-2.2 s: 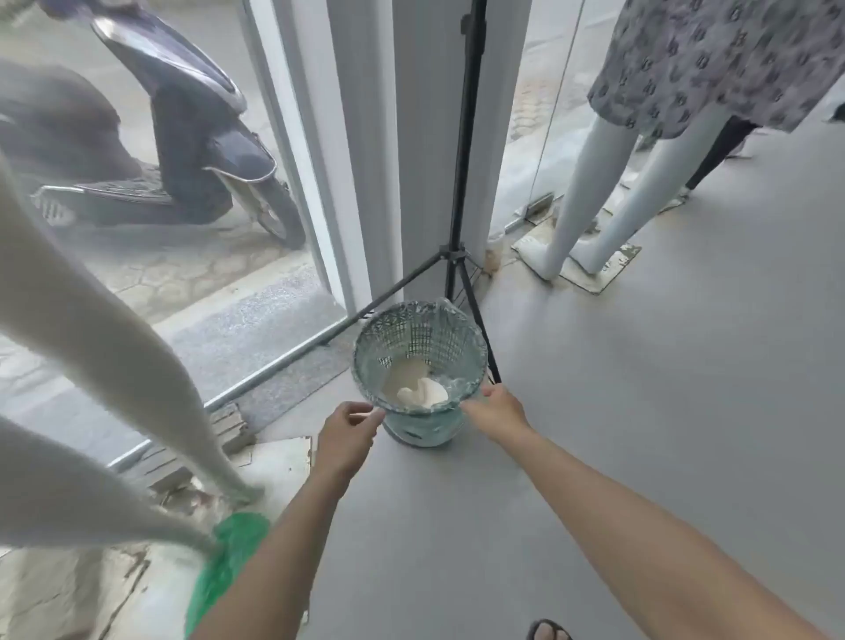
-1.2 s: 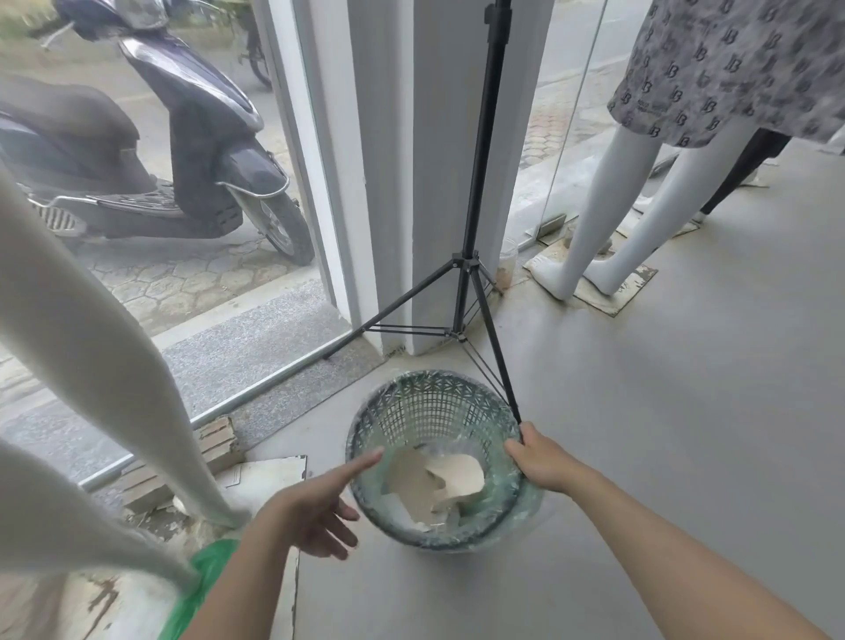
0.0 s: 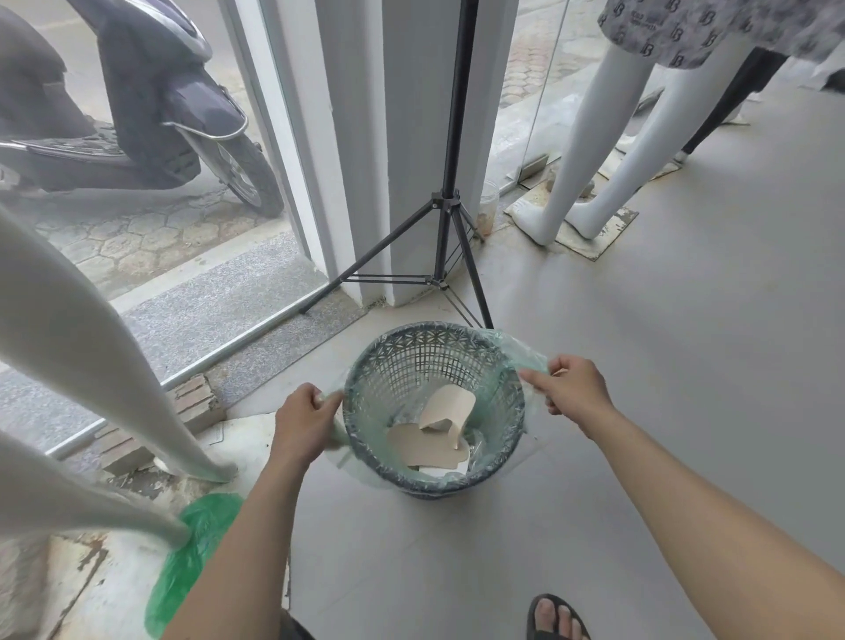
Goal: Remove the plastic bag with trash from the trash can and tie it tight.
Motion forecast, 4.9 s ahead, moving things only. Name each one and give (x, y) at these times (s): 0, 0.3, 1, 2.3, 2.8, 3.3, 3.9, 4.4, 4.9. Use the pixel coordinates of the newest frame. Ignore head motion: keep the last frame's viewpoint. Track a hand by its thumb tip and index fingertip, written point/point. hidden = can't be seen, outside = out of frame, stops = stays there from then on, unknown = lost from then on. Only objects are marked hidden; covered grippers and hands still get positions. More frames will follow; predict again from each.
pale green plastic bag with trash: (437, 414) (435, 420) (438, 423) (433, 412) (442, 381) (447, 365) (436, 381) (424, 388) (426, 394)
left hand: (343, 390)/(318, 411) (380, 458)/(362, 463) (349, 383)/(335, 441) (357, 376)/(304, 401) (351, 300)/(348, 299) (454, 318)/(417, 205) (419, 278)/(438, 289) (425, 289)/(445, 289) (454, 313)/(452, 276)
right hand: (518, 373)/(550, 378) (505, 424)/(522, 420) (533, 365)/(547, 410) (507, 330)/(526, 348) (549, 280)/(552, 268) (516, 199)/(524, 212) (456, 217)/(469, 218) (431, 269)/(457, 210) (443, 241)/(437, 215)

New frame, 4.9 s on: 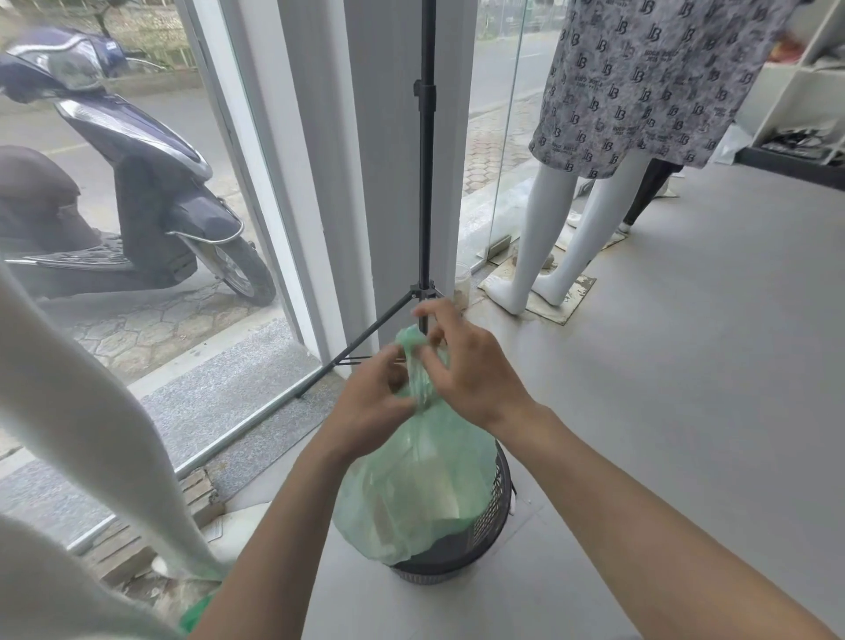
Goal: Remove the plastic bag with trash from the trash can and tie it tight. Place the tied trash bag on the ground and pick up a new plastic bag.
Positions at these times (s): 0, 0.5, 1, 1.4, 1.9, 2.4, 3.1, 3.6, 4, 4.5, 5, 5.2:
pale green plastic bag with trash: (416, 468) (409, 458) (438, 452) (446, 445) (427, 432) (429, 408) (448, 442) (592, 456) (593, 523) (549, 511) stops
bright green plastic bag: (195, 614) (195, 614) (195, 614) (195, 614) (195, 614) (195, 614) (195, 614) (195, 614) (195, 614) (195, 614) (195, 614) outside
left hand: (434, 397)/(430, 367) (449, 422)/(443, 318) (446, 395)/(405, 368) (423, 371)/(409, 352) (357, 346)/(359, 358) (317, 354)/(321, 362) (435, 337)/(428, 330) (413, 448)/(411, 445) (422, 496)/(425, 489) (381, 487)/(384, 485) (232, 576)/(223, 584) outside
right hand: (420, 342)/(413, 323) (434, 370)/(438, 405) (437, 367)/(404, 377) (427, 364)/(405, 359) (449, 375)/(448, 354) (512, 364)/(507, 352) (455, 377)/(460, 376) (586, 422)/(597, 416) (579, 500)/(600, 497) (559, 482)/(604, 466) (352, 490)/(335, 475) (272, 568)/(252, 563)

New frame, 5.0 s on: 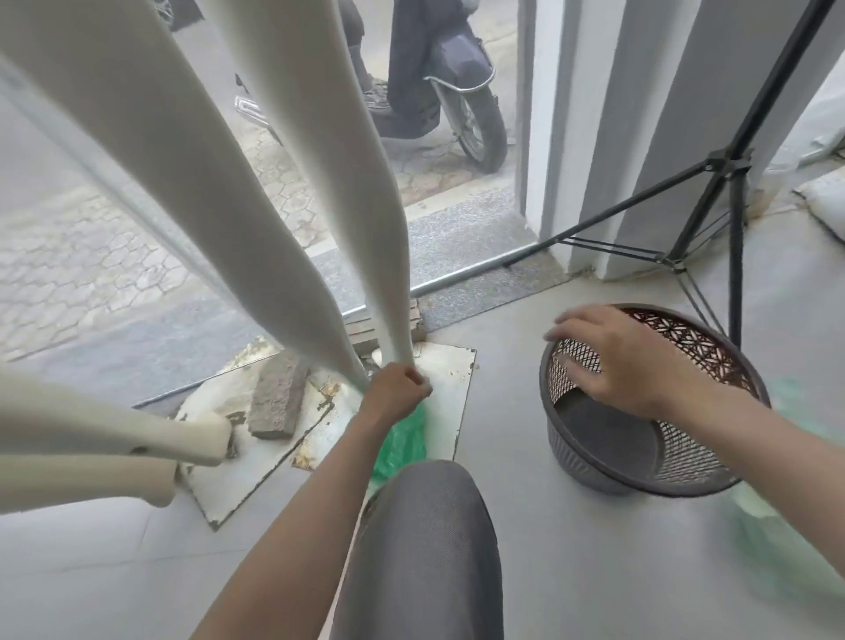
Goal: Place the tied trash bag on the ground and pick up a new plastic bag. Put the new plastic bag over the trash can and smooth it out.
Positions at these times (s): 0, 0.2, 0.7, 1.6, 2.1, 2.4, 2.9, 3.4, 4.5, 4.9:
bright green plastic bag: (400, 445) (397, 437) (408, 441) (641, 328) (691, 333) (811, 300) outside (811, 303) (760, 386) (739, 376)
left hand: (430, 386)/(422, 389) (413, 435)/(383, 425) (403, 435)/(400, 439) (556, 252)/(555, 280) (593, 262)/(611, 267) (640, 218)/(655, 234) (673, 264)/(631, 221) (657, 285)/(684, 279) (586, 304)/(607, 308) (590, 279)/(584, 280)
right hand: (565, 363)/(550, 340) (466, 395)/(450, 383) (449, 447)/(426, 416) (688, 269)/(665, 292) (757, 268)/(761, 258) (743, 265)/(722, 260) (829, 240)/(783, 228) (842, 215)/outside (803, 334)/(809, 297) (702, 397)/(743, 324)

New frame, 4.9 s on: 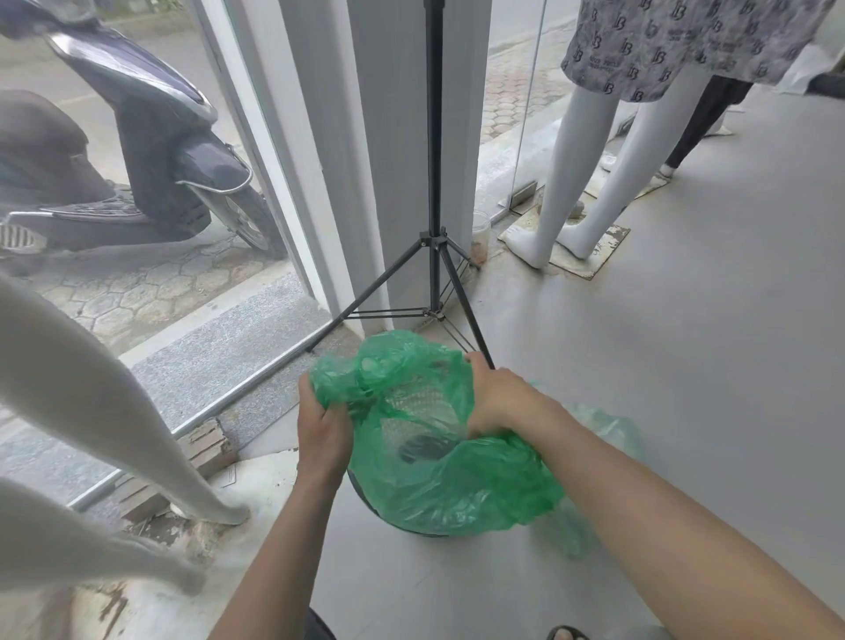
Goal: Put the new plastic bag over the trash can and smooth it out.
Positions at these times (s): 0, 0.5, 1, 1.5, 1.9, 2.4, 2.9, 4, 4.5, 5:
bright green plastic bag: (429, 435) (426, 439) (449, 452) (430, 430) (440, 428) (438, 458) (446, 445) (443, 421) (452, 426) (453, 416)
left hand: (338, 371)/(342, 368) (377, 399)/(389, 407) (421, 428)/(424, 452) (342, 447)/(301, 412) (377, 371)/(375, 382) (330, 449)/(339, 438) (386, 514)/(379, 482) (402, 494)/(411, 502) (393, 515)/(405, 523) (436, 445)/(419, 450)
right hand: (460, 431)/(471, 361) (483, 416)/(469, 403) (457, 405)/(465, 403) (481, 342)/(485, 355) (475, 357)/(489, 370) (507, 391)/(493, 362) (533, 510)/(515, 447) (505, 478)/(513, 473) (526, 481)/(532, 503) (531, 469)/(535, 460)

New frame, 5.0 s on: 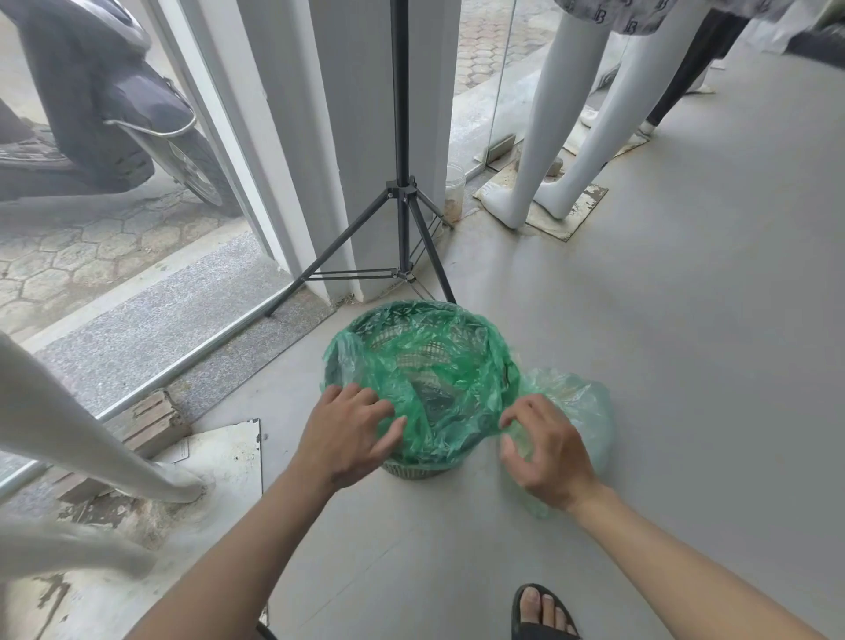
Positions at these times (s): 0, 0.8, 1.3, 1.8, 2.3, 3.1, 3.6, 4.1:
dark mesh trash can: (420, 391) (420, 391) (420, 404) (421, 402) (423, 409) (425, 416) (384, 383) (347, 332)
bright green plastic bag: (421, 384) (416, 393) (424, 412) (427, 413) (428, 414) (428, 416) (383, 380) (346, 318)
left hand: (402, 416)/(385, 421) (342, 397)/(315, 385) (367, 421)/(322, 371) (349, 430)/(318, 374) (351, 436)/(319, 378) (369, 414)/(299, 373) (305, 403)/(298, 421) (292, 364)/(268, 355)
right hand: (504, 438)/(508, 429) (498, 353)/(506, 358) (445, 385)/(426, 375) (409, 420)/(416, 420) (406, 418)/(411, 421) (435, 383)/(429, 388) (463, 352)/(454, 351) (420, 309)/(412, 309)

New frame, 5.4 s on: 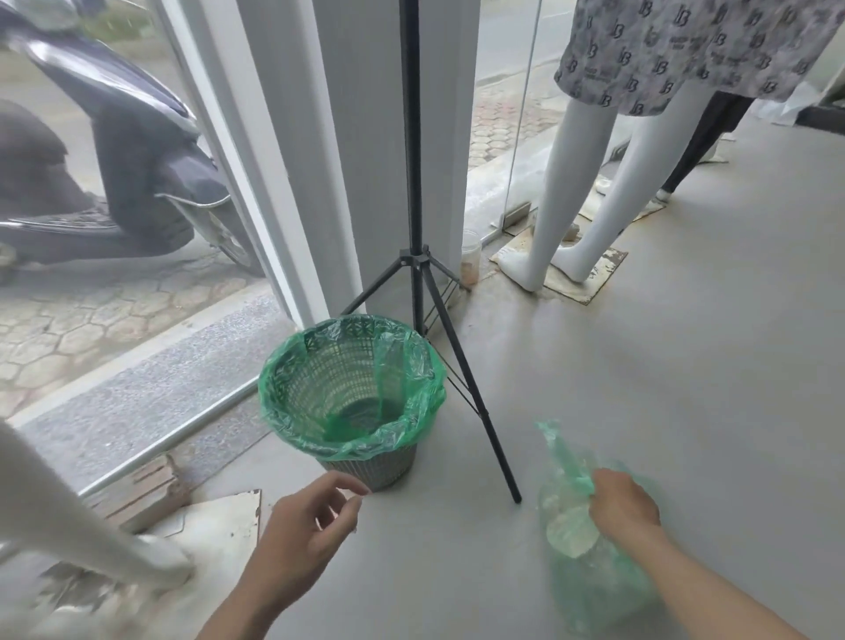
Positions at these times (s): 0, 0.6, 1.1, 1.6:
pale green plastic bag with trash: (601, 544) outside outside outside
left hand: (359, 503)/(367, 500) outside/(438, 517) (200, 630)/(228, 615) outside
right hand: (606, 500)/(598, 499) (446, 589)/(476, 567) (299, 618)/(296, 606) outside

